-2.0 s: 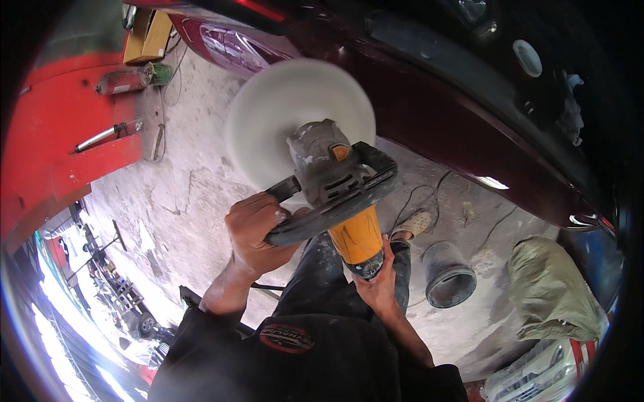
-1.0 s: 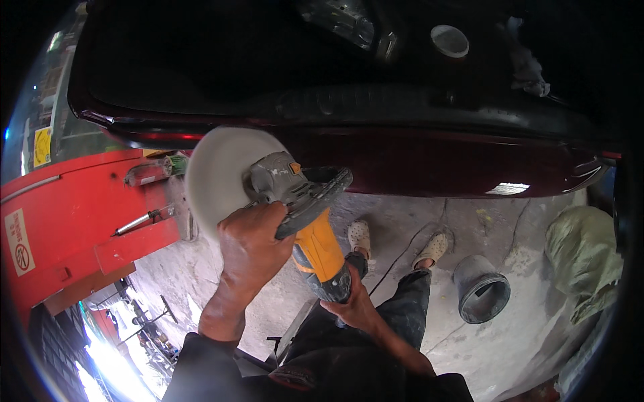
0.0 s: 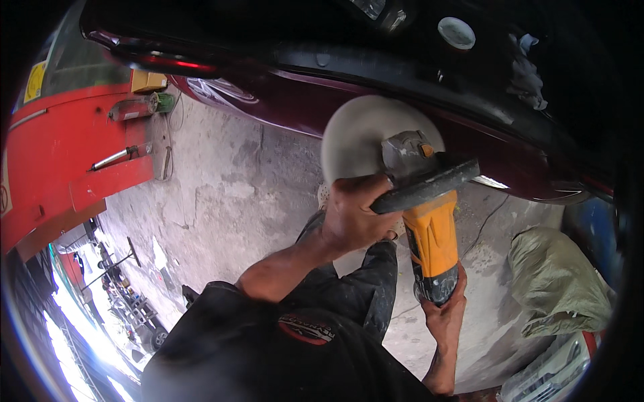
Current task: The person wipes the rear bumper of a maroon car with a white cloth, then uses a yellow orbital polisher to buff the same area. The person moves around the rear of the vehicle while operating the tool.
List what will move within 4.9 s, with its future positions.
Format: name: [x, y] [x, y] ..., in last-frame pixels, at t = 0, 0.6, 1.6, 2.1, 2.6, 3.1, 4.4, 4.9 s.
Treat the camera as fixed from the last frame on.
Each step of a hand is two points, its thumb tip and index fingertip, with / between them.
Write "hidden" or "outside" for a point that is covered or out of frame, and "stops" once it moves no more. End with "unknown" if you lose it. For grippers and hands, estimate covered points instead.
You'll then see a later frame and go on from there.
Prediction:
yellow orbital polisher with white pad: [419, 184] [277, 140] [350, 192] [341, 191] [506, 233] [541, 228] [548, 226] [548, 226]
left hand: [399, 204]/[386, 198] [244, 148]/[234, 151] [322, 212]/[310, 201] [305, 204]/[294, 204] [504, 239]/[502, 231] [532, 218]/[530, 215] [546, 226]/[547, 218] [548, 226]/[548, 220]
right hand: [426, 295]/[457, 258] [326, 239]/[346, 195] [369, 288]/[396, 256] [361, 282]/[391, 247] [465, 301]/[495, 284] [505, 310]/[536, 291] [512, 314]/[537, 291] [512, 314]/[536, 292]

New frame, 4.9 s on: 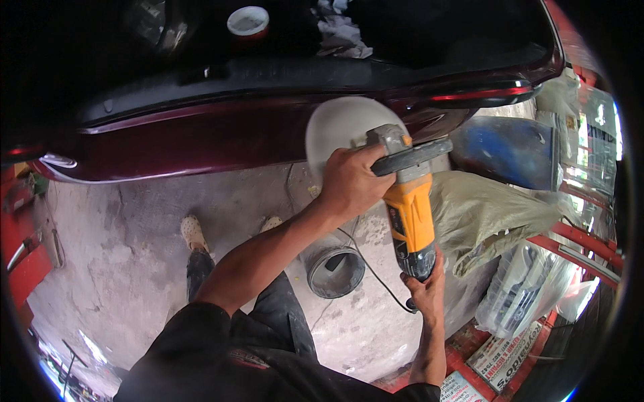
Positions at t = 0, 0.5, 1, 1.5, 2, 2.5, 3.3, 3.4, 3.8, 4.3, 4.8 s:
yellow orbital polisher with white pad: [401, 168] [253, 191] [257, 193] [368, 188] [129, 216] [207, 230] [201, 226] [180, 227] [117, 235] [97, 230] [76, 227]
left hand: [392, 168]/[388, 160] [215, 212]/[202, 208] [228, 220]/[214, 218] [364, 193]/[357, 184] [104, 236]/[98, 239] [179, 257]/[165, 253] [172, 246]/[161, 245] [150, 247]/[138, 248] [94, 251]/[87, 254] [74, 250]/[67, 256] [54, 250]/[45, 247]
right hand: [409, 277]/[430, 241] [315, 291]/[332, 245] [317, 290]/[332, 243] [369, 285]/[392, 253] [213, 295]/[215, 249] [259, 311]/[276, 272] [236, 307]/[261, 277] [222, 308]/[243, 277] [172, 310]/[182, 279] [154, 302]/[161, 269] [115, 294]/[120, 272]

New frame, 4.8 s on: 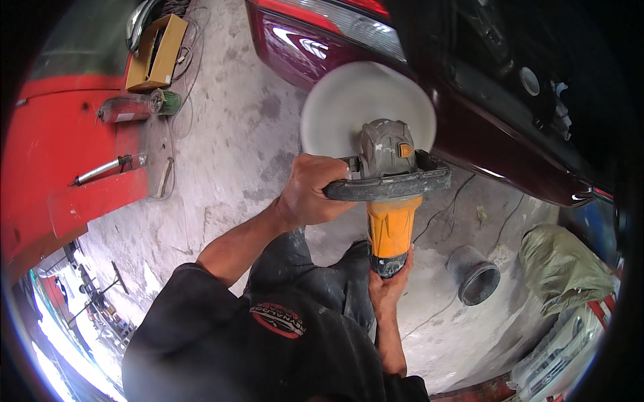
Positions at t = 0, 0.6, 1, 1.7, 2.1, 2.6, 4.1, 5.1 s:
yellow orbital polisher with white pad: [389, 179] [254, 110] [311, 148] [289, 136] [261, 124] [289, 130] [280, 148] [371, 190]
left hand: [349, 194]/[337, 185] [205, 127]/[193, 126] [265, 165]/[252, 161] [238, 135]/[224, 124] [214, 129]/[200, 117] [235, 134]/[223, 119] [249, 163]/[236, 161] [356, 204]/[357, 200]
right hand: [375, 266]/[413, 245] [303, 210]/[330, 171] [325, 223]/[357, 202] [290, 203]/[324, 190] [278, 192]/[310, 175] [290, 198]/[324, 187] [273, 199]/[306, 187] [318, 233]/[352, 231]

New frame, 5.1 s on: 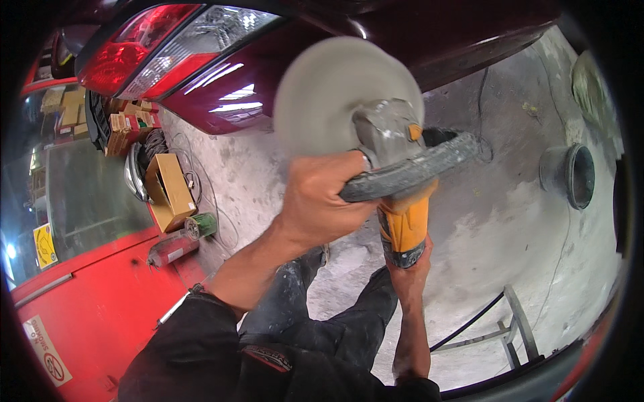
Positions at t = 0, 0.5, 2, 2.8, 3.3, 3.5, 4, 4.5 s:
yellow orbital polisher with white pad: [397, 166] [356, 137] [320, 161] [465, 111] [487, 49] [481, 26] [481, 25] [490, 36]
left hand: [373, 189]/[367, 182] [318, 158]/[298, 161] [268, 193]/[244, 196] [445, 110]/[435, 95] [470, 31]/[462, 27] [463, 10]/[455, 8] [459, 6]/[449, 4] [475, 21]/[466, 23]
right hand: [388, 253]/[422, 226] [393, 264]/[428, 223] [372, 271]/[405, 226] [508, 256]/[527, 205] [571, 196]/[576, 141] [584, 175]/[580, 122] [588, 165]/[580, 117] [583, 172]/[577, 118]

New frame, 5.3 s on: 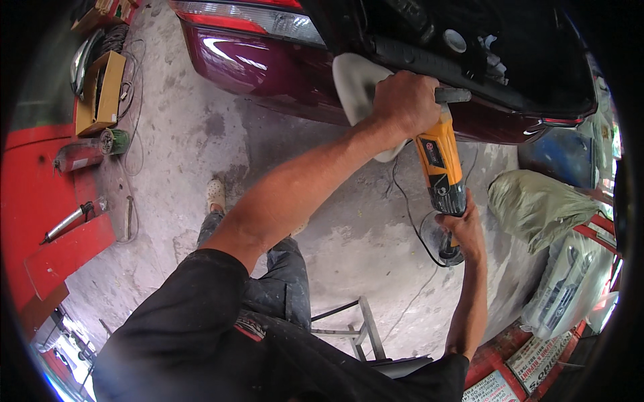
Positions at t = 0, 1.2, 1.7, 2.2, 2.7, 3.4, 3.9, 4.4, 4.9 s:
yellow orbital polisher with white pad: [431, 121] [355, 149] [301, 154] [270, 207] [238, 206] [222, 190] [232, 191] [189, 148] [234, 145]
left hand: [434, 105]/[431, 92] [347, 156]/[344, 141] [274, 168]/[262, 157] [244, 235]/[231, 234] [228, 237]/[211, 242] [209, 216]/[198, 218] [209, 200]/[200, 201] [147, 157]/[139, 148] [199, 160]/[185, 161]
right hand: [442, 219]/[450, 197] [350, 249]/[374, 225] [290, 239]/[324, 217] [329, 207]/[342, 192] [338, 100]/[374, 83] [297, 171]/[311, 161] [249, 251]/[252, 227] [200, 221]/[231, 187] [249, 202]/[276, 176]

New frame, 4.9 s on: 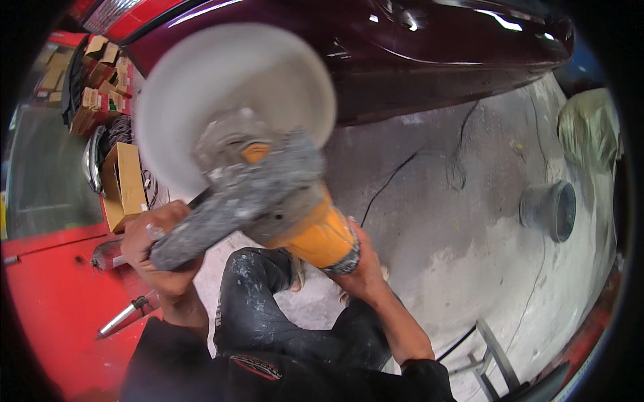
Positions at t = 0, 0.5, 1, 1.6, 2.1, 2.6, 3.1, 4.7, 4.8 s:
yellow orbital polisher with white pad: [267, 191] [373, 152] [203, 163] [277, 170] [367, 170] [284, 182] [267, 169] [348, 176] [367, 169]
left hand: [200, 233]/[177, 242] [317, 179]/[284, 171] [130, 188]/[121, 177] [212, 207]/[204, 199] [340, 213]/[318, 213] [256, 222]/[243, 221] [222, 214]/[195, 210] [325, 213]/[311, 219] [336, 208]/[324, 214]
right hand: [323, 269]/[351, 220] [371, 243]/[409, 201] [308, 216]/[324, 159] [345, 225]/[367, 179] [375, 226]/[398, 197] [343, 222]/[354, 185] [328, 216]/[340, 177] [362, 215]/[382, 185] [365, 214]/[386, 185]

